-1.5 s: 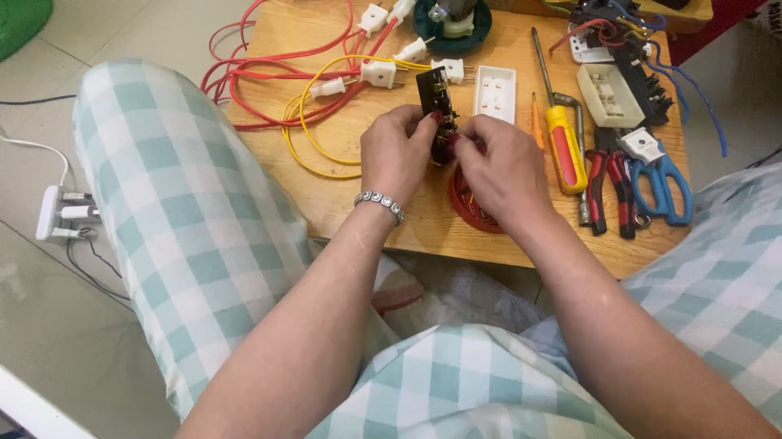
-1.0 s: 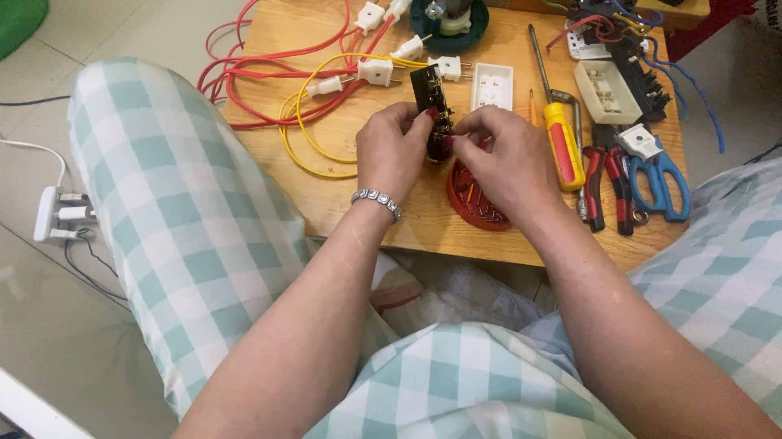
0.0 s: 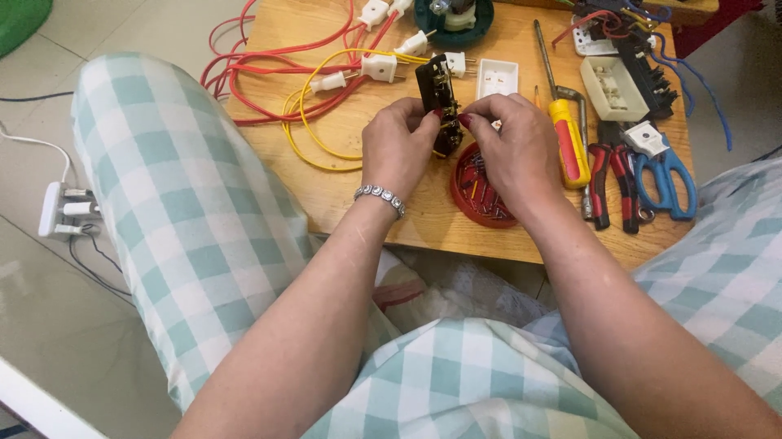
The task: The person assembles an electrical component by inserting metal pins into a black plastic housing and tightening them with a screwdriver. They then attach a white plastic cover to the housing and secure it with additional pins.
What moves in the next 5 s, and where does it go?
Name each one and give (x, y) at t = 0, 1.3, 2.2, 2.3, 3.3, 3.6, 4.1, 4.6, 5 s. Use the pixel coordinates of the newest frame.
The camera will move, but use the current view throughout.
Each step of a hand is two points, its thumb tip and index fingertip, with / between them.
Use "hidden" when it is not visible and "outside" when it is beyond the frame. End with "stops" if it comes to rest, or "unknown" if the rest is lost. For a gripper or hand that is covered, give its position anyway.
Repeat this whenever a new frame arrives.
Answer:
black socket housing with brass contacts: (439, 101) (435, 101) (445, 95) (450, 91) (457, 78) (458, 79) (456, 88) stops
left hand: (432, 119)/(433, 113) (432, 127)/(426, 114) (430, 108)/(421, 92) (428, 106)/(417, 86) (434, 103)/(439, 87) (437, 99)/(442, 88) (425, 102)/(439, 95) stops
right hand: (474, 120)/(465, 115) (461, 132)/(458, 128) (484, 100)/(473, 109) (481, 106)/(476, 108) (486, 96)/(477, 91) (488, 98)/(480, 92) (483, 100)/(481, 101) stops

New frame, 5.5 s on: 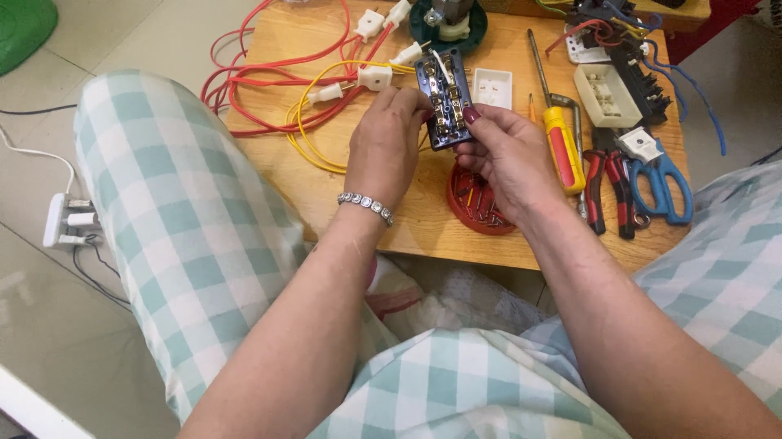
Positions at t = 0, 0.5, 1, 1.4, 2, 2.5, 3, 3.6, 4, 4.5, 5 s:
black socket housing with brass contacts: (444, 98) (443, 97) (441, 89) (436, 91) (437, 94) (439, 95) (441, 91) (439, 95) (433, 91) (427, 87) (412, 90)
left hand: (419, 112)/(427, 111) (416, 112)/(427, 110) (428, 102)/(427, 98) (420, 99)/(416, 96) (421, 105)/(419, 98) (429, 101)/(427, 96) (427, 102)/(423, 101) (419, 102)/(422, 103) (409, 101)/(411, 95) (409, 108)/(399, 68) (398, 99)/(388, 73)
right hand: (470, 111)/(469, 110) (468, 113)/(467, 107) (472, 116)/(460, 107) (464, 116)/(452, 108) (467, 121)/(454, 113) (465, 114)/(461, 115) (466, 110)/(460, 111) (468, 110)/(462, 108) (459, 111)/(454, 105) (459, 115)/(446, 104) (481, 116)/(468, 107)

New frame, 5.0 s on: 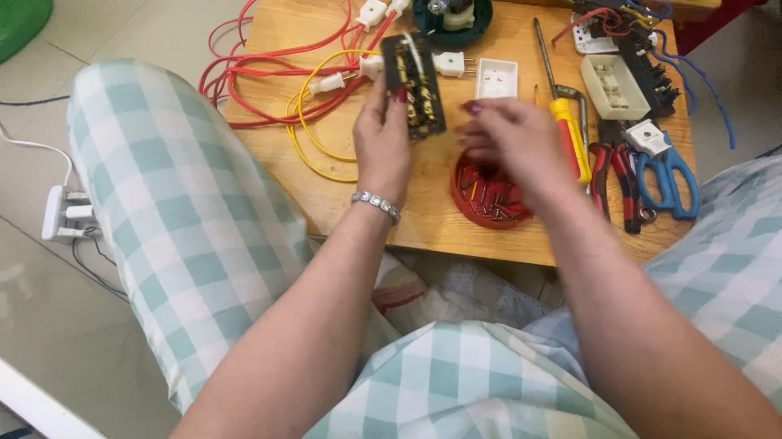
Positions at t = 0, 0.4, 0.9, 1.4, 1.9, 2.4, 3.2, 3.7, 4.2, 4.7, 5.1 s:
black socket housing with brass contacts: (414, 87) (389, 82) (390, 80) (381, 83) (390, 81) (393, 76) (398, 79) (400, 79) stops
small orange tester screwdriver: (536, 98) (536, 124) (556, 93) (482, 111) (483, 106) (478, 117) (468, 120) (470, 121) (486, 115) (500, 107) (489, 109)
left hand: (400, 95)/(390, 69) (381, 106)/(364, 63) (381, 108)/(365, 62) (375, 100)/(356, 65) (379, 110)/(365, 61) (385, 102)/(371, 55) (389, 103)/(377, 53) (391, 100)/(382, 53) stops
right hand: (484, 114)/(470, 105) (546, 136)/(556, 141) (552, 124)/(569, 127) (472, 144)/(447, 129) (475, 126)/(457, 113) (484, 121)/(472, 117) (463, 128)/(470, 131) (474, 117)/(474, 127) (463, 136)/(482, 111) (464, 141)/(485, 113) (476, 120)/(478, 122)

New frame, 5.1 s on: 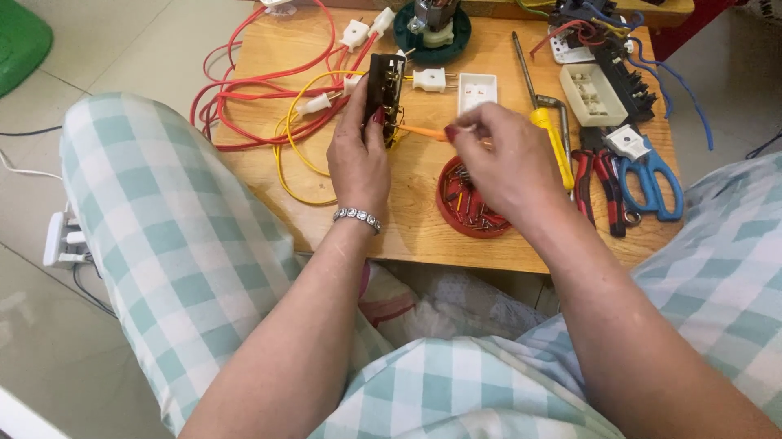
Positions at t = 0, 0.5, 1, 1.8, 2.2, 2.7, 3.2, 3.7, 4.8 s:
black socket housing with brass contacts: (385, 98) (382, 99) (384, 96) (388, 98) (392, 96) (394, 97) (397, 97) (402, 97) (377, 104)
small orange tester screwdriver: (437, 135) (428, 138) (429, 140) (432, 146) (421, 140) (420, 142) (426, 144) (441, 156) (446, 125)
left hand: (376, 123)/(364, 76) (374, 124)/(363, 77) (374, 120)/(364, 76) (377, 120)/(367, 78) (378, 122)/(370, 77) (380, 124)/(374, 78) (383, 119)/(378, 77) (384, 123)/(384, 75) (367, 118)/(354, 88)
right hand: (454, 135)/(457, 136) (450, 141)/(445, 142) (446, 138)/(442, 167) (433, 158)/(435, 149) (440, 152)/(435, 153) (439, 154)/(434, 153) (451, 156)/(436, 153) (447, 149)/(432, 153) (459, 126)/(430, 130)

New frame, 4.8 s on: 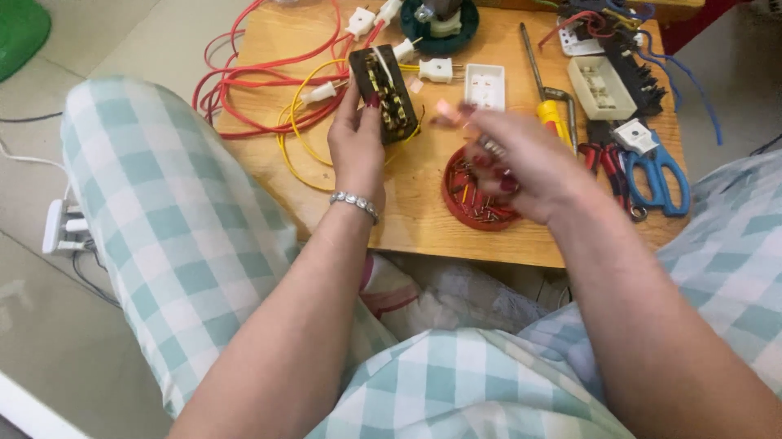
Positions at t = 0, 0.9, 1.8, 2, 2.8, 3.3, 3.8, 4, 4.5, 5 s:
black socket housing with brass contacts: (384, 94) (432, 137) (454, 98) (454, 102) (461, 116) (462, 114) (460, 109) (458, 108) (454, 102) (442, 99)
small orange tester screwdriver: (455, 116) (487, 105) (512, 109) (512, 103) (504, 161) (502, 156) (500, 151) (500, 151) (499, 144) (504, 107)
left hand: (373, 108)/(360, 77) (352, 75)/(439, 99) (435, 104)/(424, 91) (437, 111)/(429, 100) (441, 123)/(432, 124) (448, 128)/(441, 130) (442, 117)/(431, 123) (441, 115)/(430, 120) (440, 109)/(429, 105) (431, 111)/(396, 95)
right hand: (468, 116)/(438, 120) (471, 115)/(465, 113) (493, 116)/(488, 109) (488, 111)/(487, 118) (512, 104)/(487, 120) (511, 105)/(486, 117) (506, 98)/(481, 113) (503, 99)/(478, 115) (494, 97)/(478, 109) (470, 115)/(481, 87)

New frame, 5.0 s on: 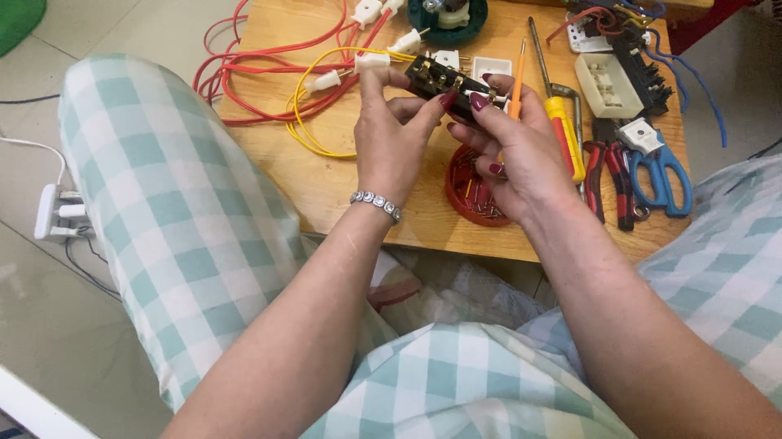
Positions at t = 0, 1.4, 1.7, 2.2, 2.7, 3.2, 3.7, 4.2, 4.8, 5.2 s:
black socket housing with brass contacts: (452, 90) (453, 112) (465, 105) (454, 96) (453, 97) (409, 87) (419, 86) (430, 87) stops
small orange tester screwdriver: (516, 100) (504, 115) (509, 112) (512, 109) (511, 95) (454, 117) (449, 120) (456, 119) (475, 127) (480, 126)
left hand: (441, 103)/(405, 85) (416, 89)/(413, 94) (443, 100)/(425, 80) (417, 93)/(434, 109) (410, 91)/(437, 102) (396, 94)/(398, 91) (403, 92)/(404, 87) (412, 98)/(417, 89) (417, 102)/(424, 91) (418, 90)/(423, 87)
right hand: (481, 108)/(492, 78) (468, 126)/(486, 101) (476, 124)/(490, 95) (479, 116)/(492, 85) (481, 115)/(489, 69) (472, 136)/(456, 111) (471, 142)/(453, 117) (481, 135)/(463, 117) (493, 146)/(470, 121) (494, 145)/(474, 119)

